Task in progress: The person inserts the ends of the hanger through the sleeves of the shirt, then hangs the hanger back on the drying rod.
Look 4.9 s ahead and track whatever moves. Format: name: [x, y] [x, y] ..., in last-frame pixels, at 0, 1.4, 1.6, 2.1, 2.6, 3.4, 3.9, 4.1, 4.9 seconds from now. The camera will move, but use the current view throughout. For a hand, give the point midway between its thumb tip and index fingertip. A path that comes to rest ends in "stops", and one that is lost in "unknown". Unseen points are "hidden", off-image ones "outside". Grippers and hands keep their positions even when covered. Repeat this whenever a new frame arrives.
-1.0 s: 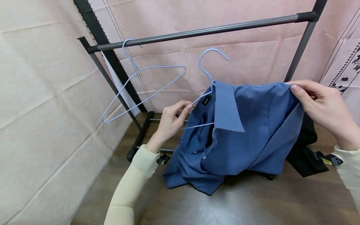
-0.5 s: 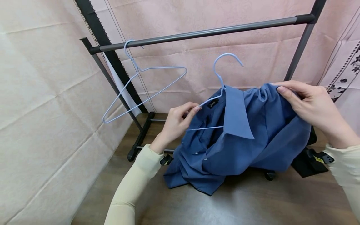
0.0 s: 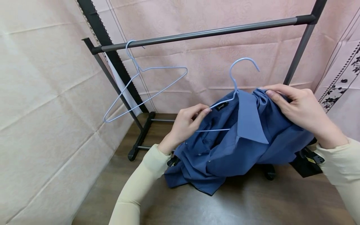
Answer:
light blue wire hanger: [234, 98] [243, 105] [242, 107] [243, 107] [247, 107] [249, 106] [251, 104] [253, 103] [259, 97]
left hand: [208, 111] [216, 117] [216, 118] [215, 118] [194, 103] [202, 125] [188, 115] [187, 113] [185, 115]
right hand: [264, 91] [248, 101] [247, 104] [248, 103] [252, 101] [254, 99] [258, 97] [260, 96] [268, 92]

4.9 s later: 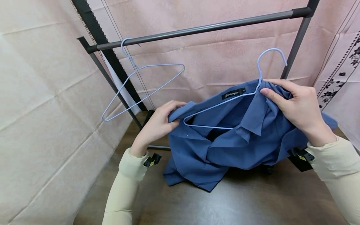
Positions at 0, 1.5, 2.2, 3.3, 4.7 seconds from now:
light blue wire hanger: [256, 92] [251, 95] [253, 97] [248, 100] [224, 91]
blue button-up shirt: [241, 136] [242, 134] [238, 132] [228, 137] [222, 133]
left hand: [182, 113] [233, 115] [235, 113] [200, 120] [190, 109]
right hand: [265, 87] [260, 86] [261, 89] [257, 92] [273, 83]

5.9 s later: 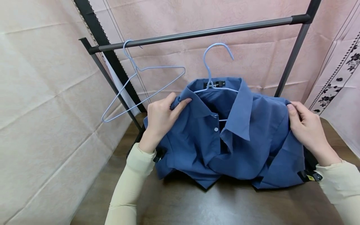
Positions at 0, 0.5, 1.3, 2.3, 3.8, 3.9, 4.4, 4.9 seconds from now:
light blue wire hanger: [210, 87] [206, 82] [196, 69] [165, 57] [152, 68] [150, 67] [140, 63] [146, 68]
blue button-up shirt: [224, 134] [220, 131] [210, 122] [187, 113] [180, 118] [178, 117] [175, 113] [173, 116]
left hand: [180, 106] [178, 103] [171, 91] [151, 79] [140, 87] [138, 86] [129, 81] [135, 86]
right hand: [286, 106] [278, 122] [251, 151] [226, 110] [222, 136] [221, 133] [219, 102] [217, 104]

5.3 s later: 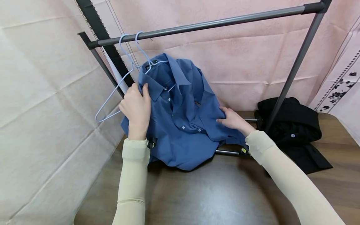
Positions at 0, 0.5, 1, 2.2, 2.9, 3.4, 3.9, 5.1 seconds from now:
black shirt: [294, 128] [294, 128] [294, 128] [294, 128] [294, 128] [290, 127] [293, 129] [302, 148]
left hand: [142, 86] [145, 80] [162, 78] [228, 115] [248, 133] [263, 134] [275, 140] [282, 149]
right hand: [217, 113] [220, 116] [230, 111] [273, 121] [298, 114] [307, 118] [310, 123] unknown

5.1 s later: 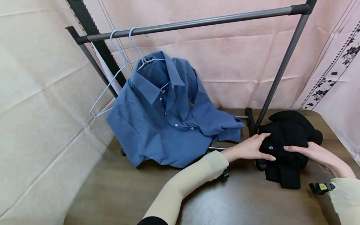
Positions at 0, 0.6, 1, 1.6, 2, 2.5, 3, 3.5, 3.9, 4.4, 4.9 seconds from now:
black shirt: [290, 142] [289, 139] [283, 121] [245, 116] [231, 129] [229, 136] [229, 138] [227, 144] [227, 146] [225, 144] [225, 121]
left hand: [271, 145] [273, 143] [262, 131] [223, 133] [211, 141] [204, 146] [205, 133] [214, 140] [209, 140] [201, 131] [192, 111]

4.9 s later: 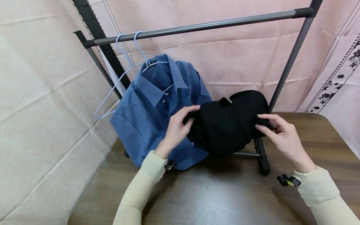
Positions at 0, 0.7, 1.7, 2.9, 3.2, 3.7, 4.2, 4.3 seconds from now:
black shirt: [228, 123] [217, 141] [216, 149] [218, 119] [218, 122] [224, 139] [224, 150] [225, 150]
left hand: [195, 113] [191, 131] [206, 140] [177, 97] [171, 104] [179, 129] [190, 124] [192, 126]
right hand: [258, 123] [243, 138] [213, 137] [257, 116] [276, 124] [279, 133] [252, 120] [243, 124]

